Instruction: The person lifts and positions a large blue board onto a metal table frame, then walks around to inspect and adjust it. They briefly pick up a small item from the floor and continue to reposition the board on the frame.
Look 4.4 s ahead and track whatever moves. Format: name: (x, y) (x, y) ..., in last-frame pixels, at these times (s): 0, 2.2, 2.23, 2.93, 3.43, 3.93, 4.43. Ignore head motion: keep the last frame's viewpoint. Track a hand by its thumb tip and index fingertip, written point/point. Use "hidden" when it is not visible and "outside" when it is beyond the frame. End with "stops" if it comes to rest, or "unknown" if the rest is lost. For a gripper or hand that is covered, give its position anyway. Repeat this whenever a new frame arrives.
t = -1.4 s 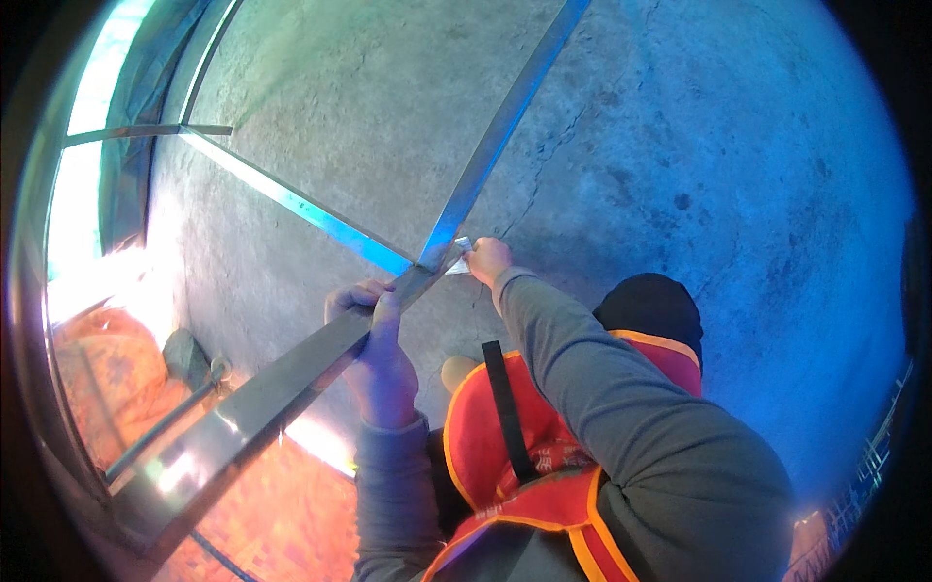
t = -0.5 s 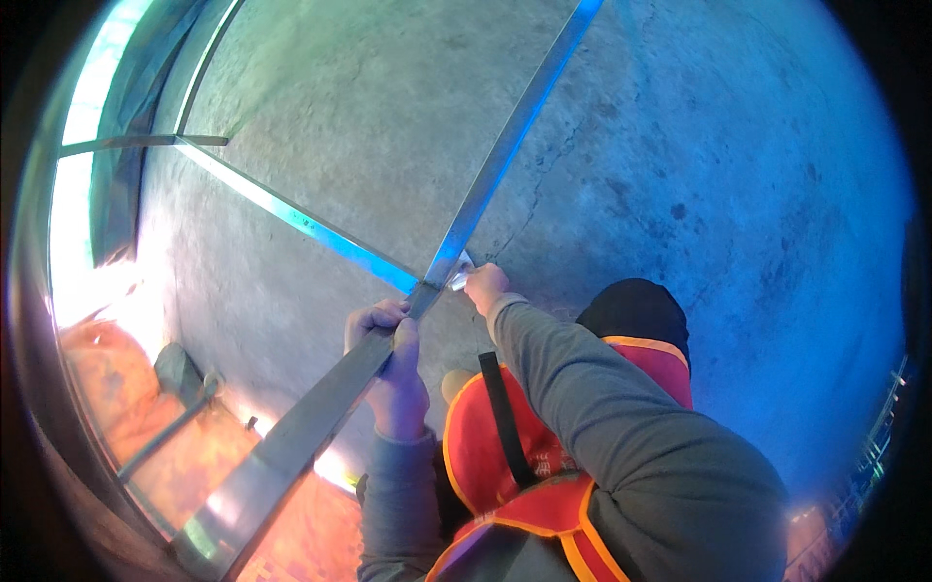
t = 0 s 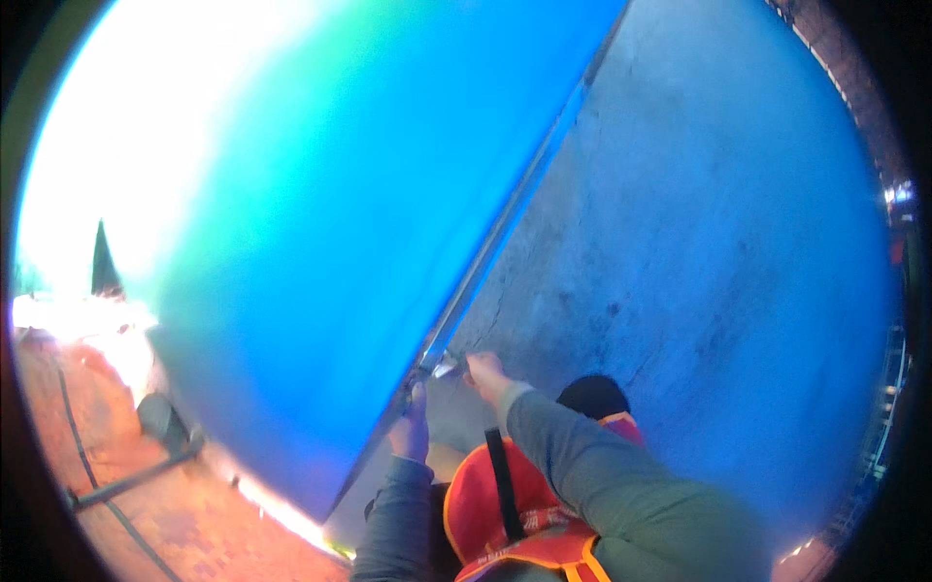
square metal table: (320, 218) (332, 45) stops
left hand: (418, 392)/(411, 386) (423, 366)/(379, 285) (462, 349)/(424, 265) (804, 290)/(792, 265) (840, 309)/(832, 294) (849, 363)/(844, 354) (857, 406)/(854, 400)
right hand: (466, 354)/(470, 359) (754, 362)/(745, 367) (755, 360)/(743, 366) (798, 460)/(781, 467) (820, 450)/(804, 459) (817, 486)/(807, 490) (814, 506)/(805, 512)

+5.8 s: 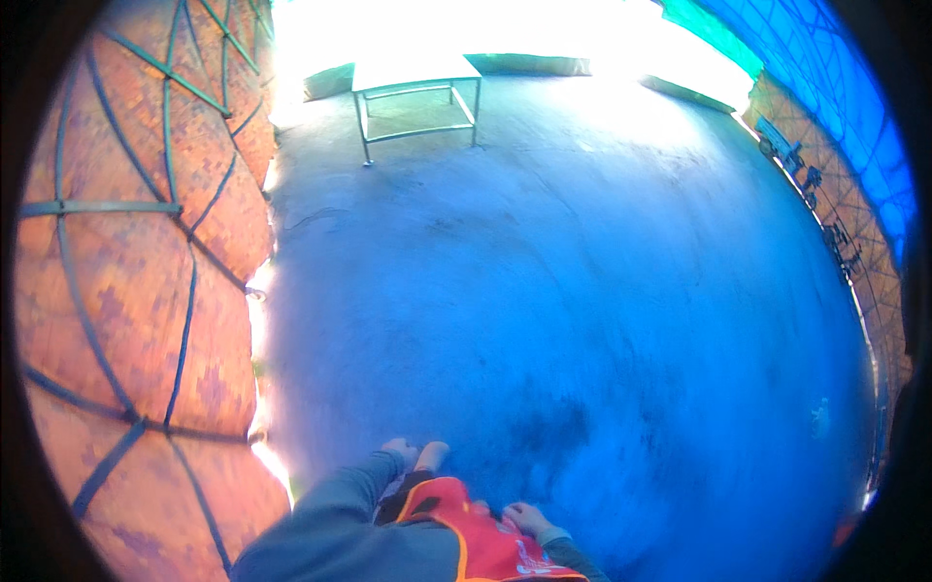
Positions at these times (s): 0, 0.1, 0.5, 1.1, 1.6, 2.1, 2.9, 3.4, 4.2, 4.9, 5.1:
left hand: (421, 451)/(412, 448) (402, 457)/(394, 454) (353, 474)/(346, 473) (300, 361)/(298, 365) (304, 295)/(302, 307) (301, 206)/(298, 219) (333, 110)/(333, 121) (357, 103)/(357, 111) (356, 105)/(351, 110) (423, 87)/(425, 94) (458, 78)/(457, 83)
right hand: (503, 509)/(508, 508) (496, 519)/(502, 518) (527, 479)/(536, 487) (443, 362)/(453, 367) (451, 251)/(461, 257) (430, 195)/(438, 201) (420, 120)/(425, 125) (400, 119)/(403, 126) (397, 114)/(400, 121) (431, 82)/(439, 87) (446, 67)/(454, 71)

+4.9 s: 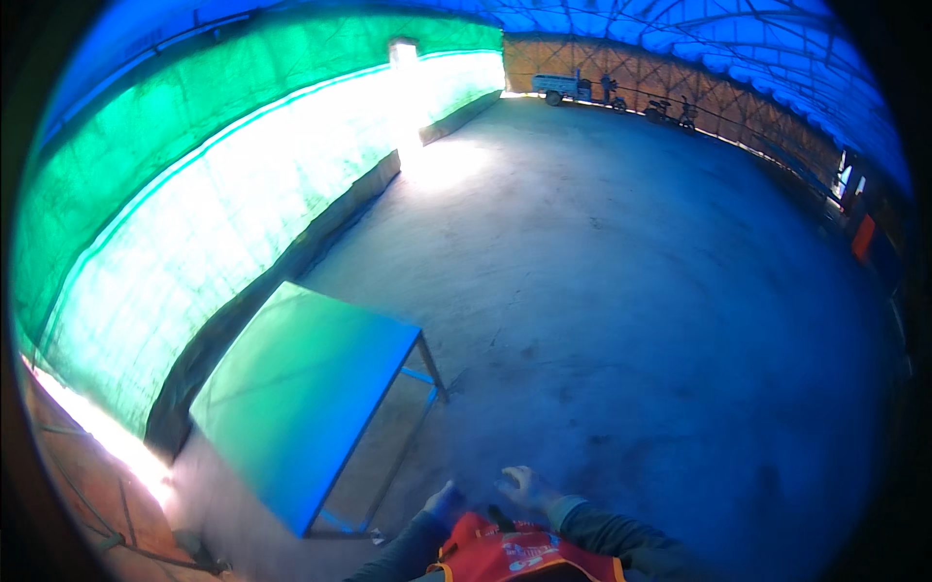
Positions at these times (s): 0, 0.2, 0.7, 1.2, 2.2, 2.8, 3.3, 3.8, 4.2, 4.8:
left hand: (450, 480)/(465, 484) (562, 445)/(577, 456) (696, 420)/(704, 404) (760, 376)/(760, 381) (834, 370)/(834, 379) (877, 373)/(877, 380) (889, 390)/(888, 396) unknown
right hand: (499, 485)/(506, 469) (556, 463)/(555, 446) (692, 395)/(688, 390) (759, 359)/(752, 366) (845, 351)/(839, 358) (874, 371)/(869, 376) (893, 378)/(890, 382) unknown

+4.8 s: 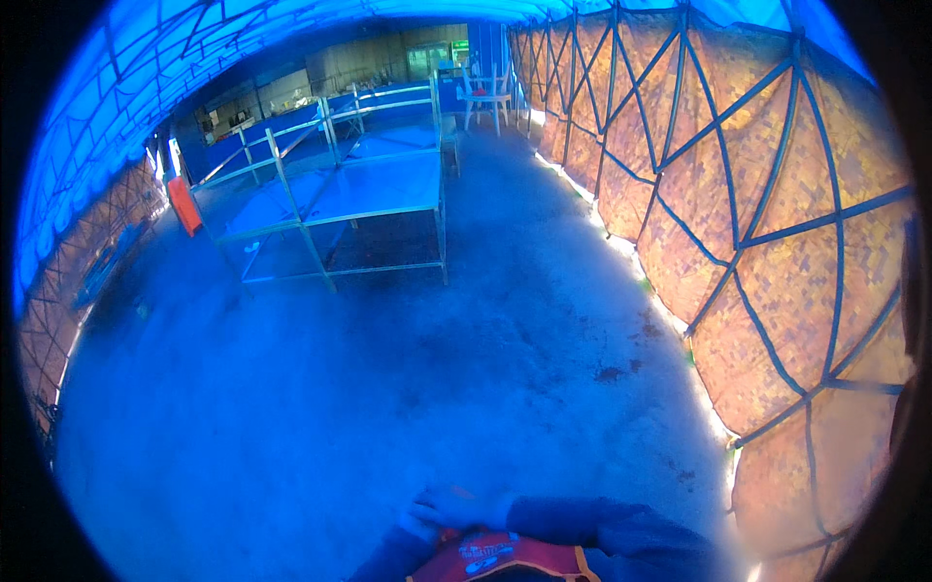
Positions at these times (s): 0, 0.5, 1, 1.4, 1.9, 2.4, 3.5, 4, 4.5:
left hand: (432, 495)/(446, 489) (409, 374)/(420, 373) (392, 287)/(399, 285) (397, 263)/(397, 259) (389, 223)/(389, 220) (357, 204)/(362, 209) (362, 99)/(352, 93) (362, 99)/(352, 93) (355, 106)/(345, 101)
right hand: (412, 512)/(414, 508) (399, 377)/(403, 381) (376, 289)/(381, 301) (382, 251)/(381, 260) (377, 220)/(374, 224) (353, 152)/(347, 152) (393, 85)/(386, 83) (392, 86)/(386, 83) (379, 123)/(374, 124)

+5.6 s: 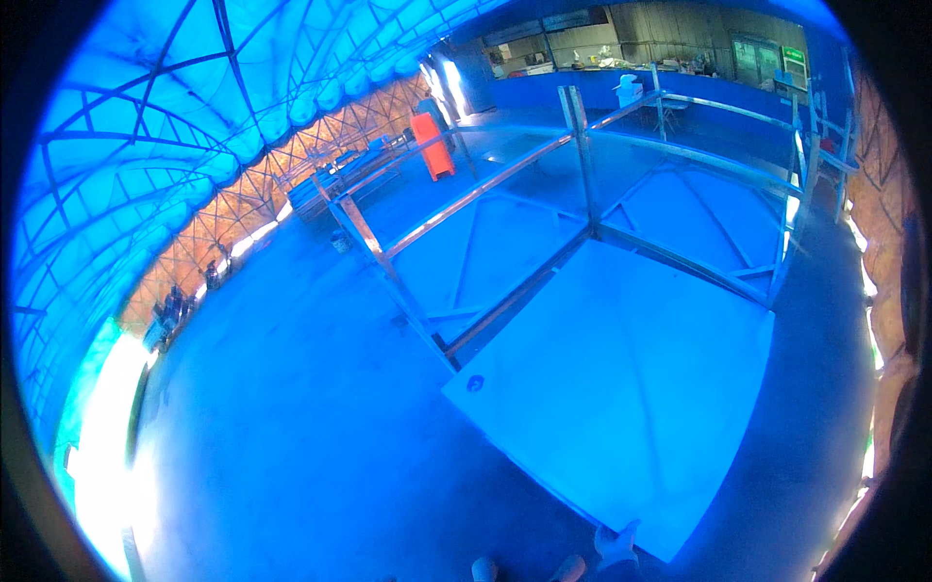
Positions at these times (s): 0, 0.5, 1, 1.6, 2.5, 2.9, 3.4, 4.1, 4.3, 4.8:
square metal table with round sticker: (626, 386) (649, 409) (638, 412) (640, 412) (639, 413) (637, 419) (637, 421) (640, 415) stops
left hand: outside/(393, 576) (438, 546)/(431, 536) (461, 482)/(457, 470) (484, 437)/(477, 446) (483, 439)/(475, 447) (494, 435)/(488, 447) (493, 440)/(480, 445) stops
right hand: (641, 520)/(623, 512) (690, 554)/(671, 555) (690, 573)/(668, 573) (688, 580)/outside (697, 571)/(674, 581) (701, 567)/(679, 572) (702, 566)/(682, 568) (699, 572)/(683, 576) (698, 572)/(679, 579) (698, 570)/outside

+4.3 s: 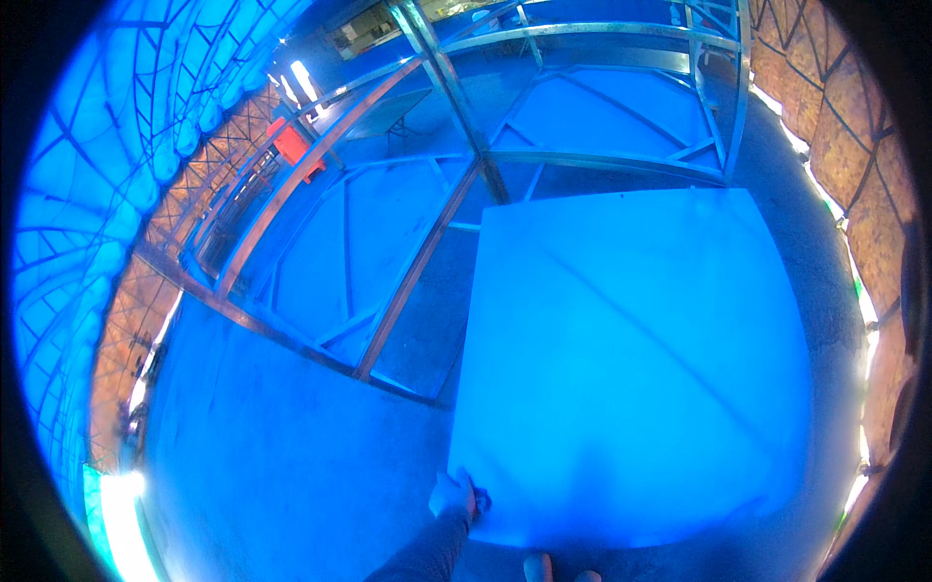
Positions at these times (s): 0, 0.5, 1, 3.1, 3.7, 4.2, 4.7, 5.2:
square metal table with round sticker: (632, 359) (632, 357) (633, 359) (627, 530) outside hidden hidden hidden
left hand: (464, 471)/(451, 476) (463, 471)/(455, 482) (465, 471)/(463, 483) outside outside outside unknown
right hand: (767, 496)/(746, 507) (766, 495)/(746, 513) (765, 497)/(744, 510) outside outside unknown

